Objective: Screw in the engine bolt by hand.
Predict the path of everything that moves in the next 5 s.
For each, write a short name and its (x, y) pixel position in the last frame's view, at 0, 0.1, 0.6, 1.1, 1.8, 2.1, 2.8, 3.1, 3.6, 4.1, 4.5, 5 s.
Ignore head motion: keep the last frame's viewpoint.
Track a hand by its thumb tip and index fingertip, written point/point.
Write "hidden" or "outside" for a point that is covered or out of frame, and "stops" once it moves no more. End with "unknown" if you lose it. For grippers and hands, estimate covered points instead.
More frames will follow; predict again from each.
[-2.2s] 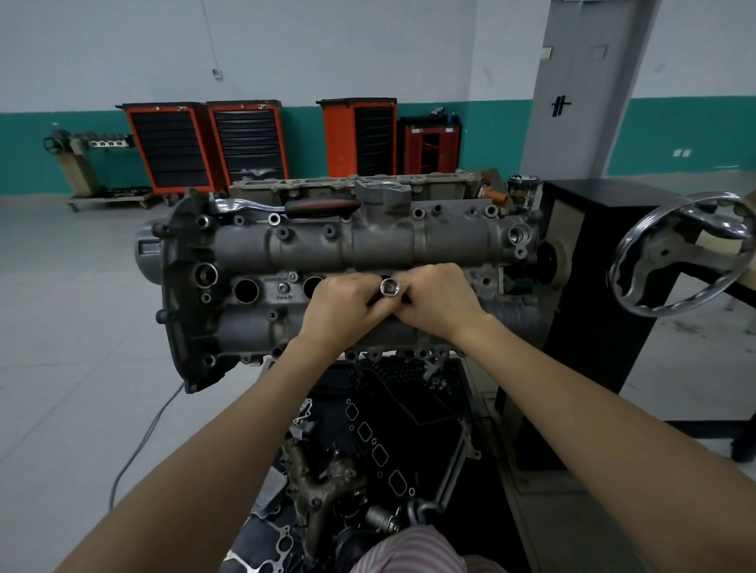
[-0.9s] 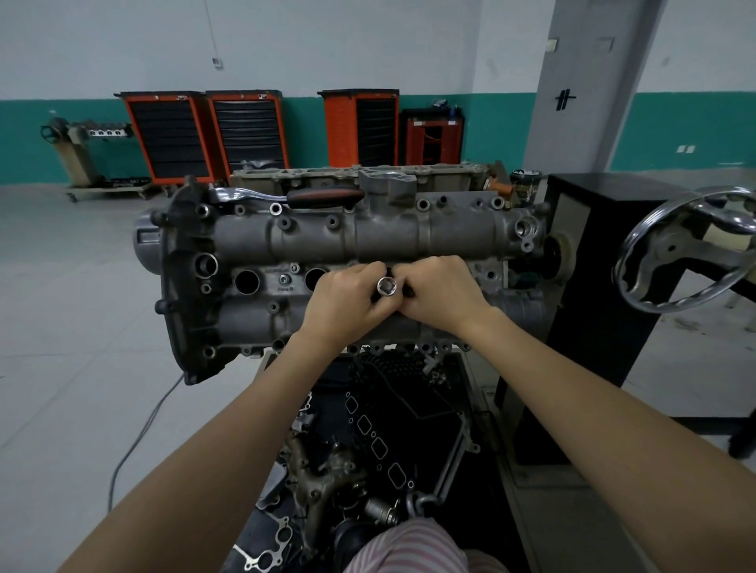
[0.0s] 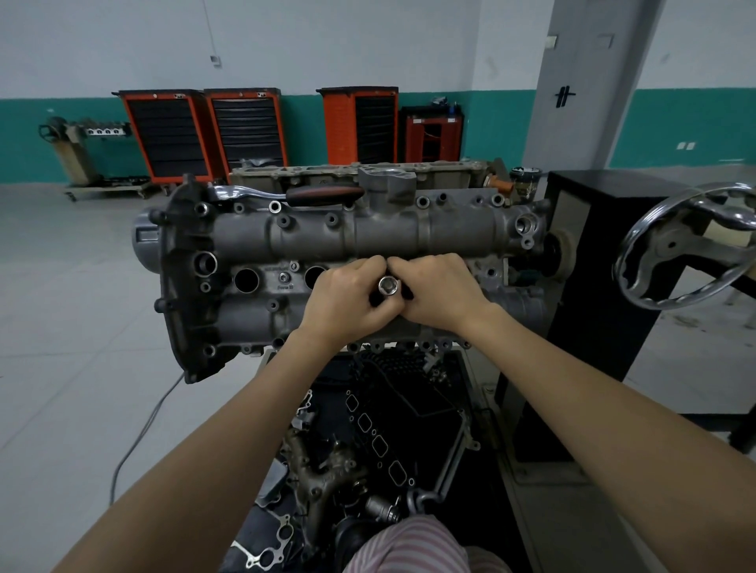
right hand: (388, 282)/(396, 272) (394, 280)/(403, 278) (390, 283)/(398, 270) (388, 285)/(401, 274) (387, 285)/(398, 268) (398, 285)/(407, 285) (395, 282)/(407, 284) (389, 280)/(399, 273) (389, 282)/(401, 271) (397, 282)/(408, 283) (389, 283)/(399, 279) (388, 284)/(400, 272)

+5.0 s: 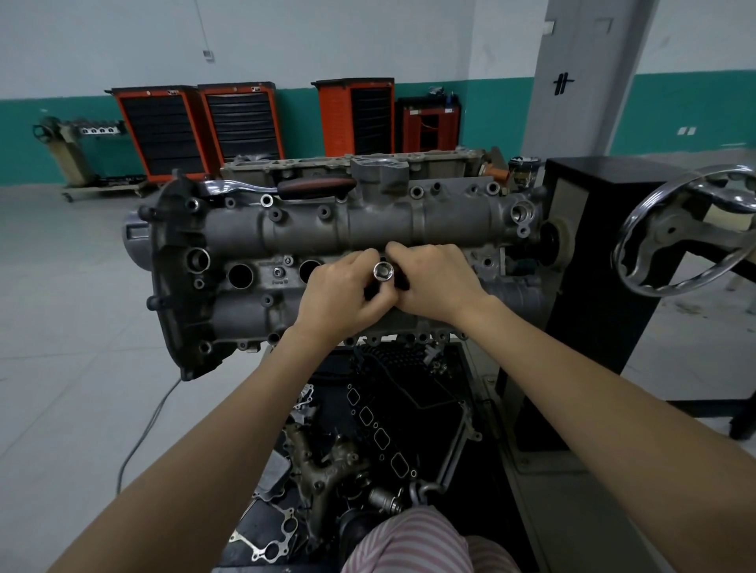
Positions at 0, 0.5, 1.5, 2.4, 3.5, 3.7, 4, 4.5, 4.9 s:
right hand: (383, 277)/(396, 264) (384, 277)/(399, 270) (385, 272)/(393, 273) (393, 278)/(405, 278) (382, 276)/(396, 269) (388, 275)/(399, 278) (382, 276)/(395, 262) (383, 274)/(400, 269) (390, 277)/(400, 278)

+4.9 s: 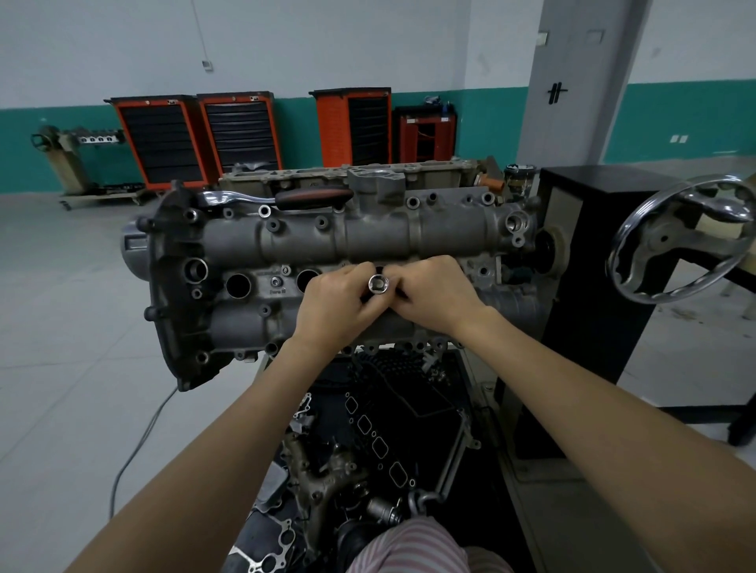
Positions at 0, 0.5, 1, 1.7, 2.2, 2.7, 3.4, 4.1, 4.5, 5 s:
right hand: (387, 286)/(398, 287) (384, 281)/(392, 278) (378, 283)/(388, 270) (380, 286)/(396, 279) (382, 288)/(393, 272) (387, 283)/(400, 286) (384, 283)/(394, 281) (386, 282)/(395, 282) (384, 281)/(393, 277) (380, 285)/(393, 276)

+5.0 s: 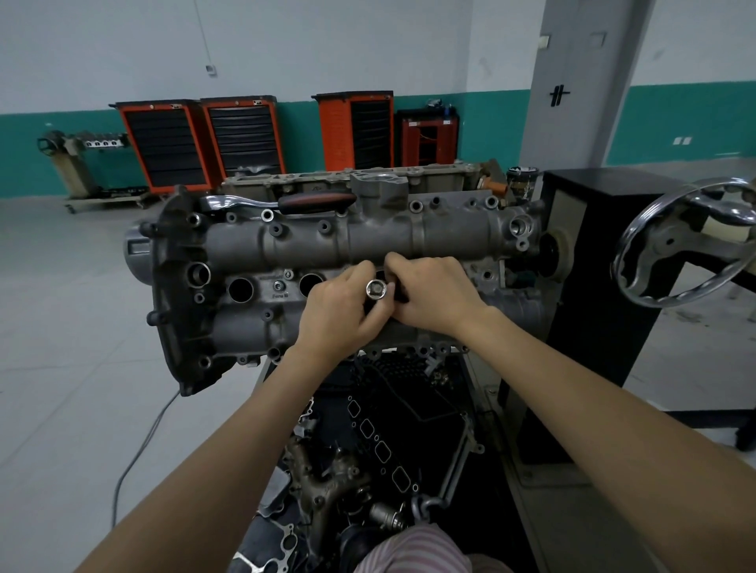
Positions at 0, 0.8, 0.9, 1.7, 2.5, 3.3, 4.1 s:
right hand: (383, 289)/(395, 281) (386, 290)/(390, 275) (388, 288)/(392, 275) (391, 291)/(403, 295) (387, 286)/(401, 286) (380, 290)/(392, 276) (387, 285)/(395, 290)

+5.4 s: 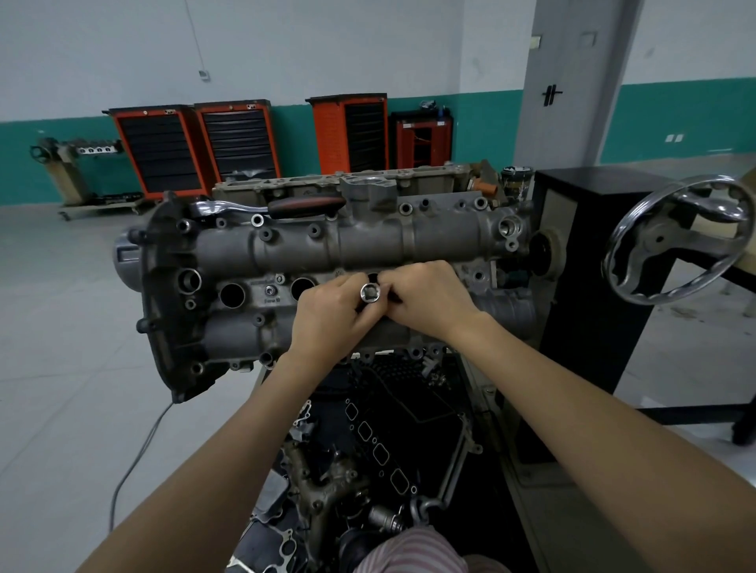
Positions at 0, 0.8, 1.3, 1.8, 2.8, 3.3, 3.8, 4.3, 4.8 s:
right hand: (382, 294)/(394, 294) (375, 291)/(387, 281) (377, 289)/(386, 281) (383, 291)/(391, 290) (377, 289)/(381, 294) (377, 292)/(388, 291) stops

